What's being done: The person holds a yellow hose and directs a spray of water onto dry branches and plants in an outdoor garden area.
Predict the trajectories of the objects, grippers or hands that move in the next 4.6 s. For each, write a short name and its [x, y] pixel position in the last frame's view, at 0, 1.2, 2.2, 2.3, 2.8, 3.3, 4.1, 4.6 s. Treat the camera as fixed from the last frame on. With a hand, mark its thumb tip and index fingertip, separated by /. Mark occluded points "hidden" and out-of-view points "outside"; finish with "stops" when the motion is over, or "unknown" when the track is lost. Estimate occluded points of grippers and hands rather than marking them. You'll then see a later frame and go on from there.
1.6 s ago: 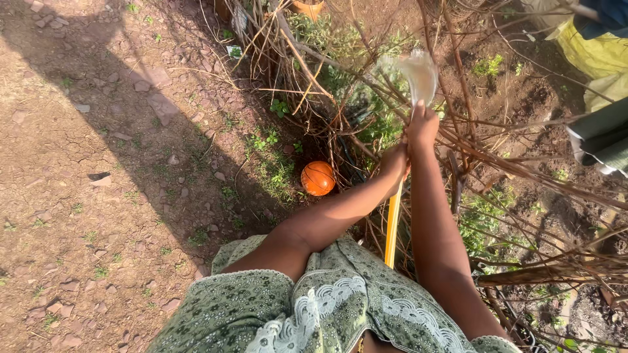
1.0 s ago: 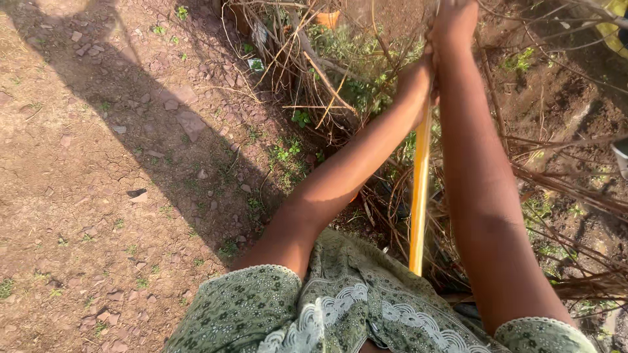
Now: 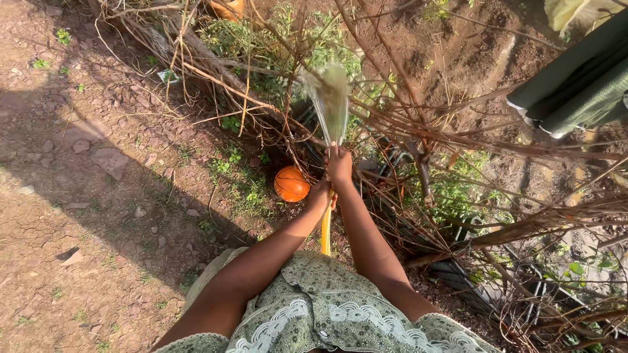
yellow garden hose: [327, 218] [329, 227] [321, 221] [321, 224] [325, 229] [342, 255] [346, 257] [351, 263]
left hand: [330, 183]/[334, 190] [332, 188]/[337, 198] [326, 184]/[331, 189] [327, 184]/[332, 189] [334, 190]/[339, 196] [363, 225]/[365, 231] [375, 238]/[376, 244] [371, 239]/[371, 244]
right hand: [333, 144]/[326, 154] [340, 155]/[332, 165] [335, 147]/[330, 153] [335, 147]/[328, 155] [344, 152]/[337, 160] [385, 198]/[377, 202] [401, 223]/[390, 222] [393, 208]/[384, 214]

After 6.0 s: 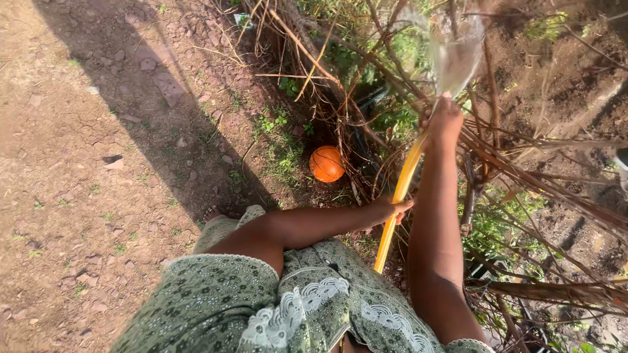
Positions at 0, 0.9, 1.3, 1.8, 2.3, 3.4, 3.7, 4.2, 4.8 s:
yellow garden hose: [403, 181] [413, 141] [410, 149] [390, 183] [398, 193] [396, 209] [404, 202] [397, 205] [403, 194]
left hand: [412, 203]/[403, 212] [425, 152]/[407, 170] [423, 157]/[412, 170] [396, 180]/[386, 202] [411, 162]/[413, 180] [419, 175]/[418, 190] [420, 171]/[419, 185] [415, 170]/[413, 183] [417, 170]/[415, 178]
right hand: [447, 96]/[432, 104] [490, 57]/[477, 60] [491, 70]/[478, 73] [432, 125]/[425, 129] [434, 118]/[423, 126] [429, 148]/[420, 153] [427, 144]/[420, 148] [431, 146]/[423, 150] [434, 139]/[425, 143]

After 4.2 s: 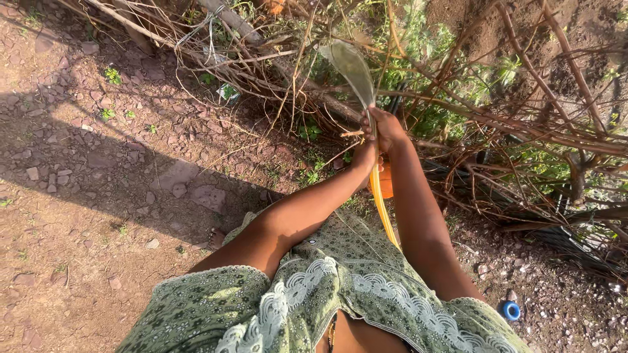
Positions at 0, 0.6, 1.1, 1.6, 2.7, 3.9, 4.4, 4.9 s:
yellow garden hose: [376, 181] [377, 166] [390, 140] [398, 160] [395, 153] [395, 152] [395, 150] [398, 160]
left hand: [373, 137]/[380, 149] [376, 133]/[379, 141] [380, 105]/[390, 111] [379, 104]/[390, 108] [380, 107]/[390, 109] [381, 108]/[390, 113] [382, 109]/[392, 114] [394, 116]/[401, 124]
right hand: [372, 106]/[366, 115] [370, 97]/[364, 107] [368, 67]/[364, 78] [369, 64]/[366, 78] [368, 67]/[369, 75] [368, 63]/[367, 77] [367, 63]/[364, 78] [400, 71]/[395, 86]

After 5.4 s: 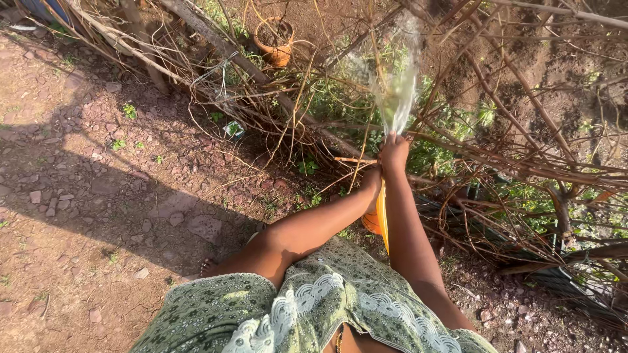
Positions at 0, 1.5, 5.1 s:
yellow garden hose: [382, 204] [372, 213] [366, 185]
left hand: [383, 169]/[387, 176] [381, 179]/[382, 187] [383, 106]/[392, 116]
right hand: [393, 132]/[384, 140] [393, 147]/[384, 152] [395, 93]/[390, 106]

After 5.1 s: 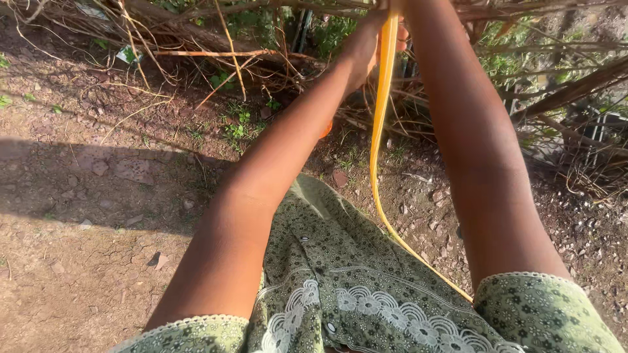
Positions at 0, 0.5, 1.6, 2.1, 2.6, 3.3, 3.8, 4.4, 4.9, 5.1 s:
yellow garden hose: [379, 127] [384, 120] [379, 110] [375, 120] [388, 118] [380, 131] [377, 132] [374, 135] [372, 140] [372, 141]
left hand: [388, 8]/[403, 19] [406, 25]/[413, 42] [399, 30]/[403, 43] [395, 52]/[402, 60] [405, 76]/[405, 78] [406, 80]/[405, 90] [400, 79]/[401, 88] [396, 80]/[399, 89] stops
right hand: outside outside outside outside/[396, 5] outside outside/[438, 7] outside [425, 3]/[420, 5] [428, 7]/[418, 13] [426, 10]/[418, 14]

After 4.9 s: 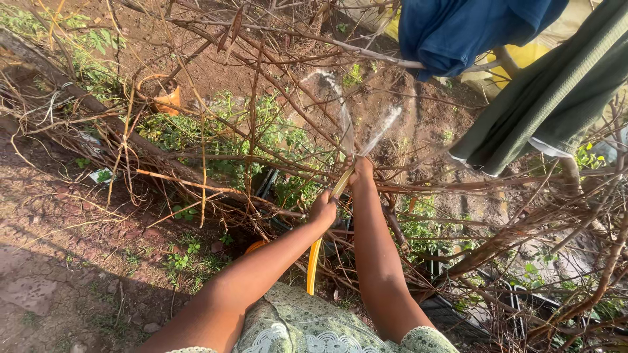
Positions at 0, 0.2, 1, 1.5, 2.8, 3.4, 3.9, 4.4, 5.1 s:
right hand: [356, 151]/[350, 153] [355, 153]/[350, 154] [362, 159]/[356, 159] [364, 164]/[359, 163] [372, 167]/[367, 166] [370, 166]/[365, 166] [372, 166]/[363, 165] [363, 162]/[358, 161] [366, 158]/[360, 158]

